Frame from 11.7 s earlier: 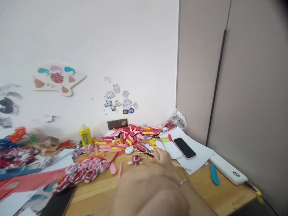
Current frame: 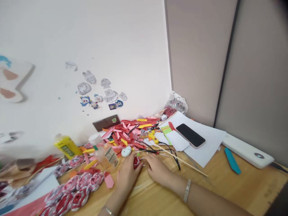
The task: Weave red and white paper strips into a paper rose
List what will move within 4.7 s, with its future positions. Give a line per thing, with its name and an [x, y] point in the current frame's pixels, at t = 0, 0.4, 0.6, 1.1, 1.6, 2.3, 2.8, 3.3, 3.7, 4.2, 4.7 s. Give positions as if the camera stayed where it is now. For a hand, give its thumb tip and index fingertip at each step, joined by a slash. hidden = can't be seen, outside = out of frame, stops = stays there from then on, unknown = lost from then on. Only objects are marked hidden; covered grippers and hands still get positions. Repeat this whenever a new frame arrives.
red and white paper rose: [137, 161] [136, 170] [137, 164] [139, 164] [140, 167] [141, 168] [144, 166] [146, 168] [138, 164] stops
left hand: [141, 161]/[138, 153] [144, 175]/[137, 161] [138, 173]/[130, 159] [134, 167]/[137, 164] [136, 168]/[137, 168] [137, 170]/[140, 171] [142, 174]/[145, 173] [141, 174]/[144, 175] [137, 173]/[140, 174] [138, 174]/[142, 177] [138, 174]/[143, 174]
right hand: [149, 165]/[142, 162] [142, 167]/[140, 164] [144, 161]/[142, 160] [146, 157]/[143, 158] [145, 159]/[143, 162] [145, 162]/[145, 163] [147, 161]/[145, 162] [149, 158]/[146, 160] [144, 168]/[143, 168] [147, 165]/[145, 167] [145, 171]/[143, 157]

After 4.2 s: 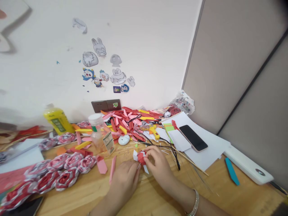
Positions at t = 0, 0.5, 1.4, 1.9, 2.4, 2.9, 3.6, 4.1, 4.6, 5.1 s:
red and white paper rose: [142, 158] [143, 157] [144, 157] [146, 156] [144, 157] [144, 161] [146, 161] [145, 159] [144, 160] [145, 163]
left hand: [138, 166]/[140, 169] [137, 166]/[141, 167] [140, 166]/[144, 165] [140, 168]/[143, 166] [140, 168]/[144, 166] [140, 165]/[142, 167] [142, 169]/[144, 171] [141, 169]/[143, 174] [140, 167]/[143, 170] [140, 167]/[143, 171]
right hand: [147, 158]/[145, 160] [143, 163]/[143, 150] [144, 162]/[140, 151] [143, 163]/[142, 150] [143, 161]/[141, 153] [142, 167]/[139, 158] [143, 163]/[140, 157] [144, 162]/[140, 158] [142, 165]/[139, 156] [143, 168]/[138, 159]

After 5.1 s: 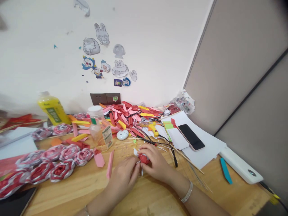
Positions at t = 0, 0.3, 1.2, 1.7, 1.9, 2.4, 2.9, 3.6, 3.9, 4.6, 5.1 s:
red and white paper rose: [144, 159] [145, 157] [145, 157] [146, 158] [146, 159] [146, 158] [144, 160] [142, 164] [142, 164] [140, 165] [139, 166]
left hand: [139, 163]/[141, 166] [137, 164]/[142, 166] [139, 167]/[143, 170] [138, 161]/[139, 163] [137, 164]/[141, 164] [136, 166]/[143, 166] [137, 158]/[139, 158] [138, 156]/[138, 162] [137, 155]/[136, 161] [139, 155]/[138, 156] [137, 154]/[134, 157]
right hand: [141, 163]/[137, 155] [143, 162]/[138, 154] [144, 162]/[139, 153] [142, 166]/[139, 154] [139, 165]/[138, 154] [143, 161]/[139, 153] [140, 165]/[138, 158] [137, 170]/[137, 165] [137, 170]/[138, 165] [141, 169]/[138, 158] [137, 169]/[135, 162]

